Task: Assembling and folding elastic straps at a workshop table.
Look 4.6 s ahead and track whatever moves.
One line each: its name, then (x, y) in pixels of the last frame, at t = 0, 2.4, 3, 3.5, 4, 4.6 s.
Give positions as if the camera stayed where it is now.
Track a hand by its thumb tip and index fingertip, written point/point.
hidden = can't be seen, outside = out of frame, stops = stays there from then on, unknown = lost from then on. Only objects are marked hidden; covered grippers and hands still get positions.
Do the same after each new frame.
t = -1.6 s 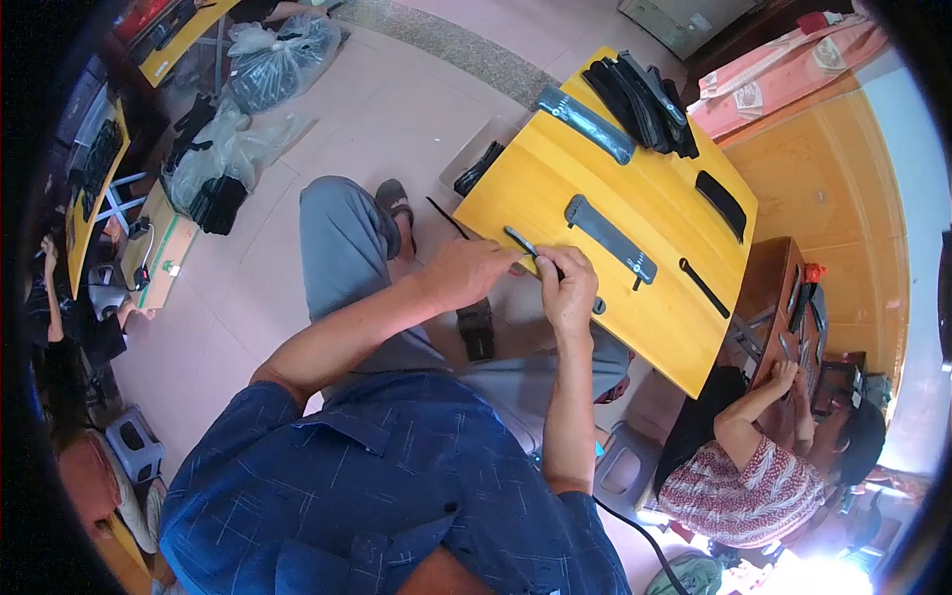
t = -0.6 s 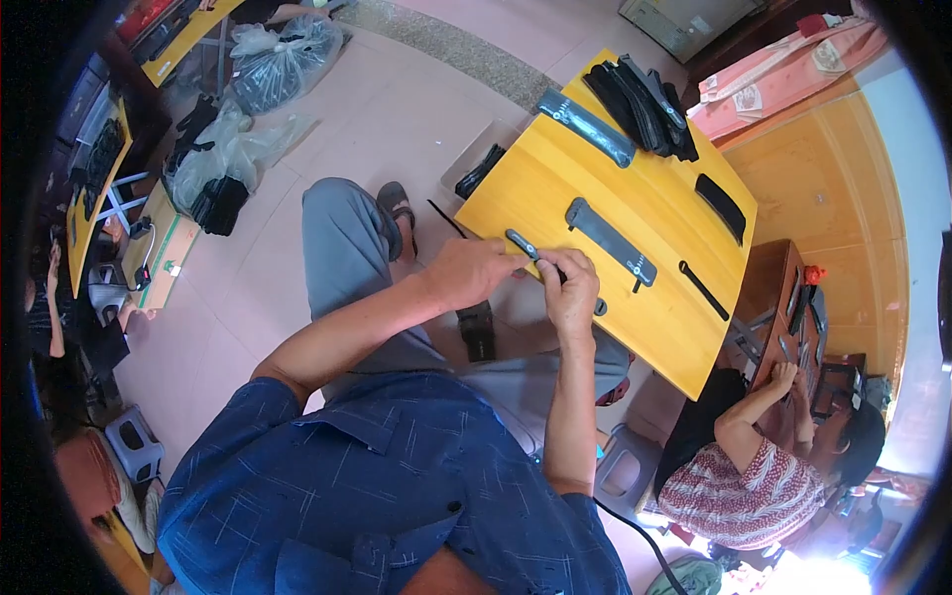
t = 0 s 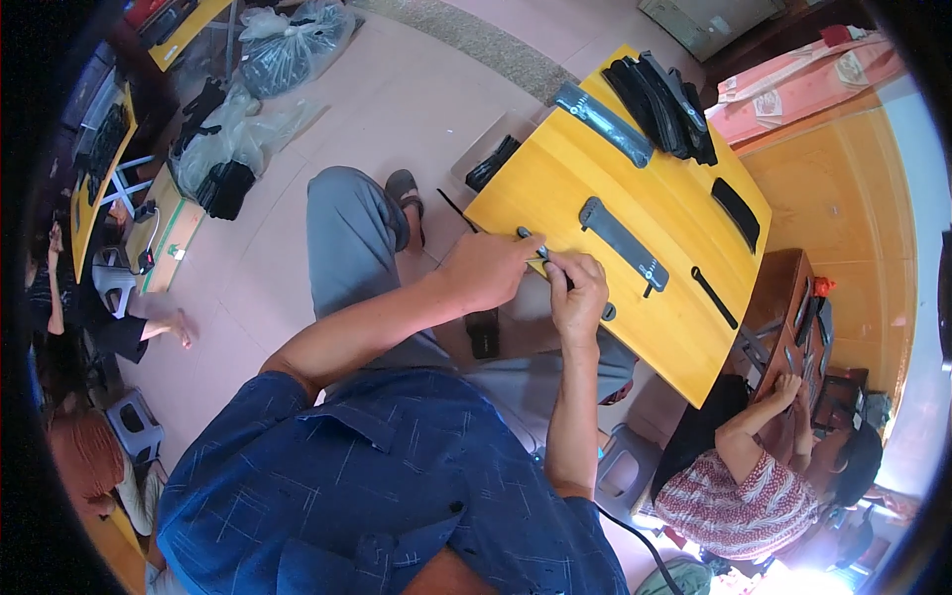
narrow gray strap with logo: (561, 269) (561, 264) (562, 270) (519, 278) (514, 322) (524, 233)
black strap with loop end: hidden hidden hidden hidden (524, 343) (666, 289)
yellow-handled pick tool: (531, 260) hidden (501, 227) (514, 270) (505, 265) (429, 246)
left hand: (523, 266)/(536, 247) (505, 230)/(521, 228) (520, 253)/(502, 246) (537, 286)/(521, 295) (521, 277)/(507, 293) (430, 192)/(431, 228)
right hand: (552, 265)/(554, 258) (540, 240)/(544, 240) (543, 242)/(542, 243) (538, 278)/(537, 281) (524, 296)/(527, 287) (720, 316)/(696, 324)

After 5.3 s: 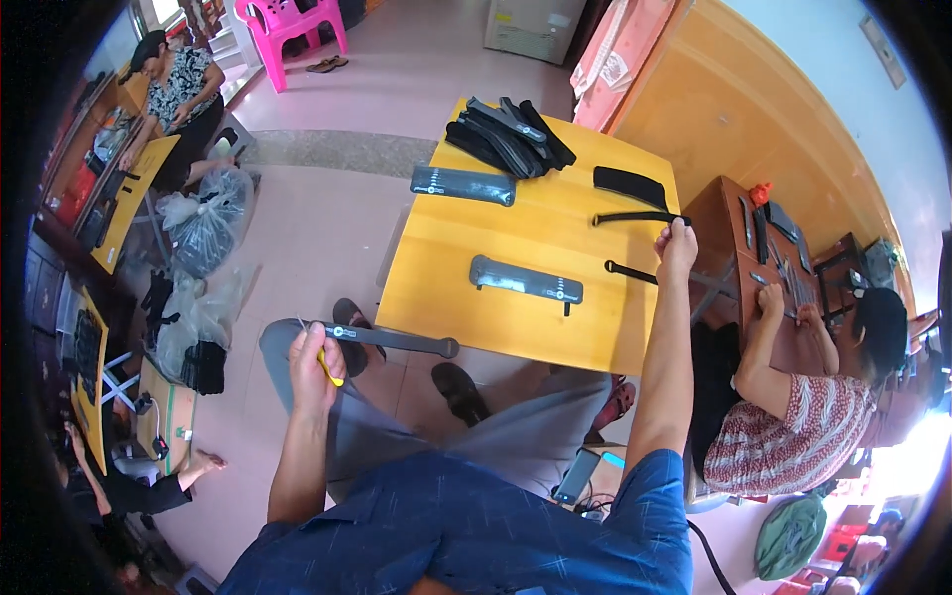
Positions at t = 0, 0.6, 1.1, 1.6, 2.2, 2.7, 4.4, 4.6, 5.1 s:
narrow gray strap with logo: (390, 339) (425, 343) (470, 341) (480, 321) (475, 331) stops
black strap with loop end: (640, 217) (645, 249) (632, 248) stops
yellow-handled pick tool: (323, 361) (355, 357) (420, 344) (424, 333) (450, 338) stops
left hand: (311, 322)/(324, 347) (352, 318)/(359, 341) (433, 317)/(438, 341) (424, 336)/(422, 327) (443, 349)/(446, 332) (440, 349)/(450, 327) (441, 344)/(450, 330) stops
right hand: (677, 218)/(672, 228) (690, 259)/(700, 264) (465, 342)/(467, 319) (472, 322)/(470, 312) (469, 331)/(466, 321) stops

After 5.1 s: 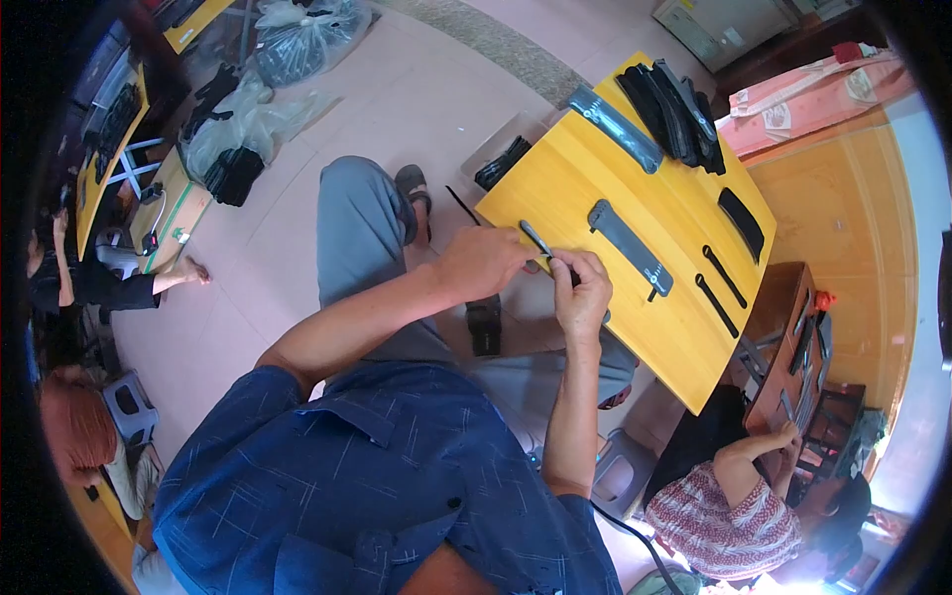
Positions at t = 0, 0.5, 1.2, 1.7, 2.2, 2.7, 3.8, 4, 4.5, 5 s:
narrow gray strap with logo: (562, 268) (563, 268) (560, 271) (559, 267) (558, 265) (557, 263) (563, 267) (578, 284) (576, 286) (594, 313)
left hand: (526, 263)/(530, 257) (523, 261)/(531, 256) (527, 255)/(540, 241) (525, 256)/(537, 242) (519, 253)/(534, 230) (512, 238)/(527, 218) (524, 240)/(529, 237) (522, 244)/(528, 245) (517, 235)/(528, 236) (520, 240)/(530, 235)
right hand: (556, 262)/(557, 256) (556, 262)/(557, 256) (555, 264)/(557, 258) (552, 262)/(554, 257) (551, 262)/(553, 257) (550, 263)/(556, 259) (554, 263)/(562, 261) (538, 249)/(549, 244) stops

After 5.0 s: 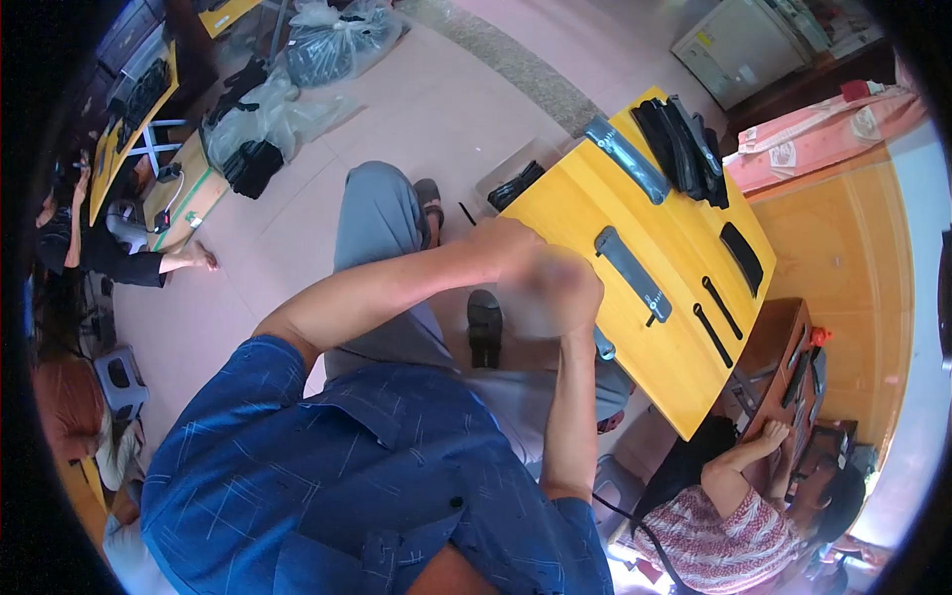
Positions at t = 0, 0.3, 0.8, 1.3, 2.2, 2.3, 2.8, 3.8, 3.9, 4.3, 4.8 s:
narrow gray strap with logo: (593, 333) (575, 308) (576, 301) (579, 304) (525, 333) (519, 336) (535, 353) (456, 206) (447, 213) (453, 224) (489, 276)
black strap with loop end: hidden hidden hidden hidden (521, 347) (517, 349) (544, 368) (695, 366) (691, 361) (691, 362) (702, 354)
yellow-handled pick tool: hidden hidden hidden hidden (539, 276) hidden hidden (385, 186) (378, 192) (386, 199) (427, 249)
left hand: (528, 259)/(538, 255) (528, 257)/(540, 253) (529, 255)/(542, 256) (527, 259)/(538, 260) (558, 291)/(531, 295) (553, 288)/(528, 297) (556, 289)/(535, 311) (371, 128)/(373, 164) (375, 133)/(375, 169) (387, 142)/(385, 176) (439, 188)/(433, 220)
right hand: (544, 269)/(553, 268) (544, 270)/(553, 268) (550, 260)/(554, 266) (546, 259)/(554, 264) (560, 287)/(557, 296) (560, 286)/(555, 294) (550, 301)/(546, 316) (730, 394)/(718, 393) (721, 394)/(711, 396) (712, 393)/(716, 403) (691, 352)/(704, 352)

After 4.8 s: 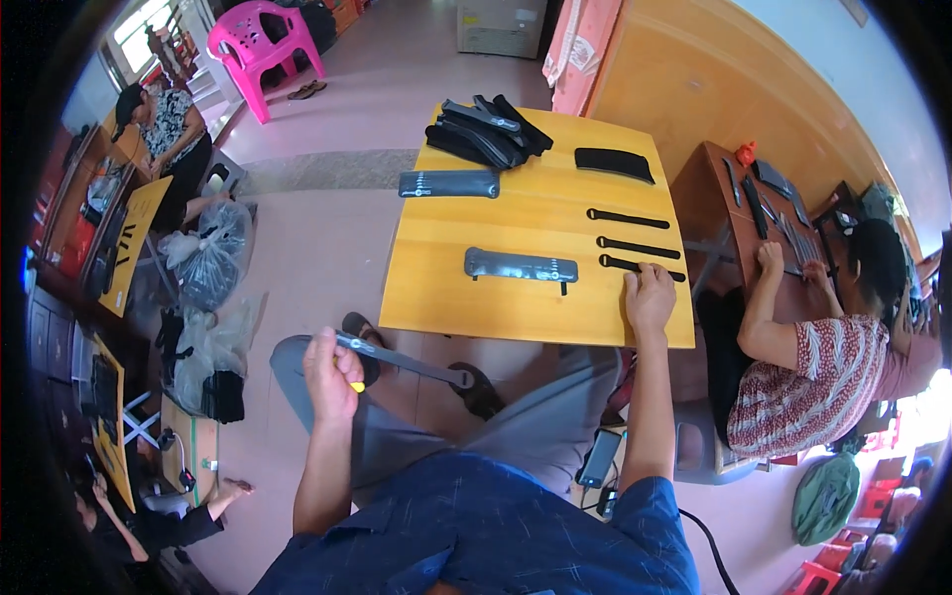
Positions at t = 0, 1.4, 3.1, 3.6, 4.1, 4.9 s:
narrow gray strap with logo: (402, 360) (471, 317) (480, 315) stops
yellow-handled pick tool: (345, 375) (433, 330) (441, 326) stops
left hand: (320, 328)/(334, 353) (433, 339)/(433, 325) stops
right hand: (633, 274)/(644, 264) (455, 316)/(452, 303) (461, 308)/(458, 303) stops

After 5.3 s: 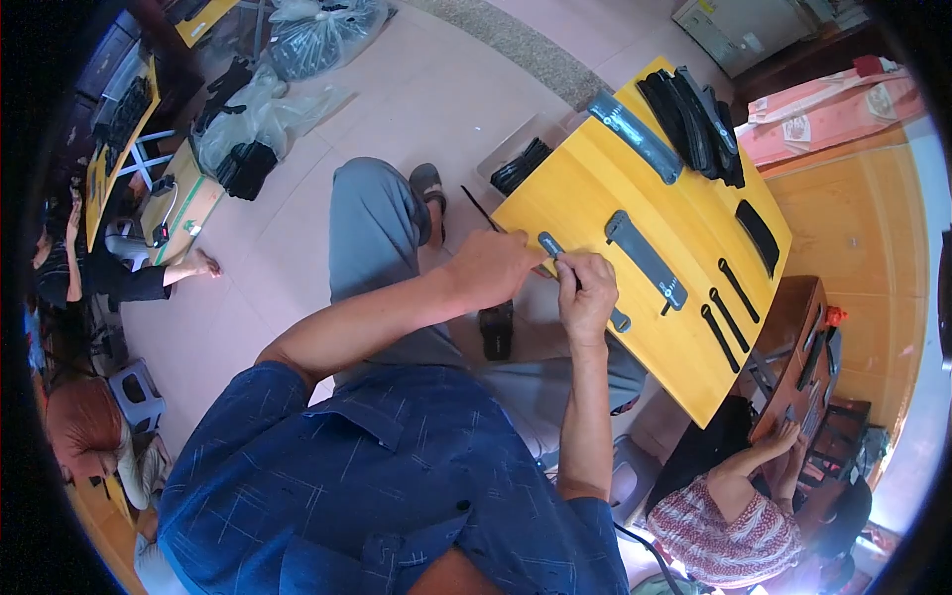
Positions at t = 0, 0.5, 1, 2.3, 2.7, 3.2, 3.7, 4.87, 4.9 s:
yellow-handled pick tool: (544, 257) (536, 248) (536, 246) (534, 238) hidden hidden hidden hidden hidden
left hand: (528, 269)/(536, 260) (513, 262)/(531, 248) (515, 261)/(532, 247) (515, 241)/(532, 232) (517, 239)/(537, 236) (518, 240)/(538, 234) (526, 238)/(538, 232) (518, 241)/(543, 228) (519, 241)/(544, 228)
right hand: (563, 265)/(565, 260) (562, 265)/(564, 261) (553, 252)/(558, 248) (552, 250)/(556, 250) (554, 251)/(558, 247) (570, 259)/(573, 255) (555, 242)/(561, 238) (563, 240)/(564, 241) (563, 241)/(564, 241)

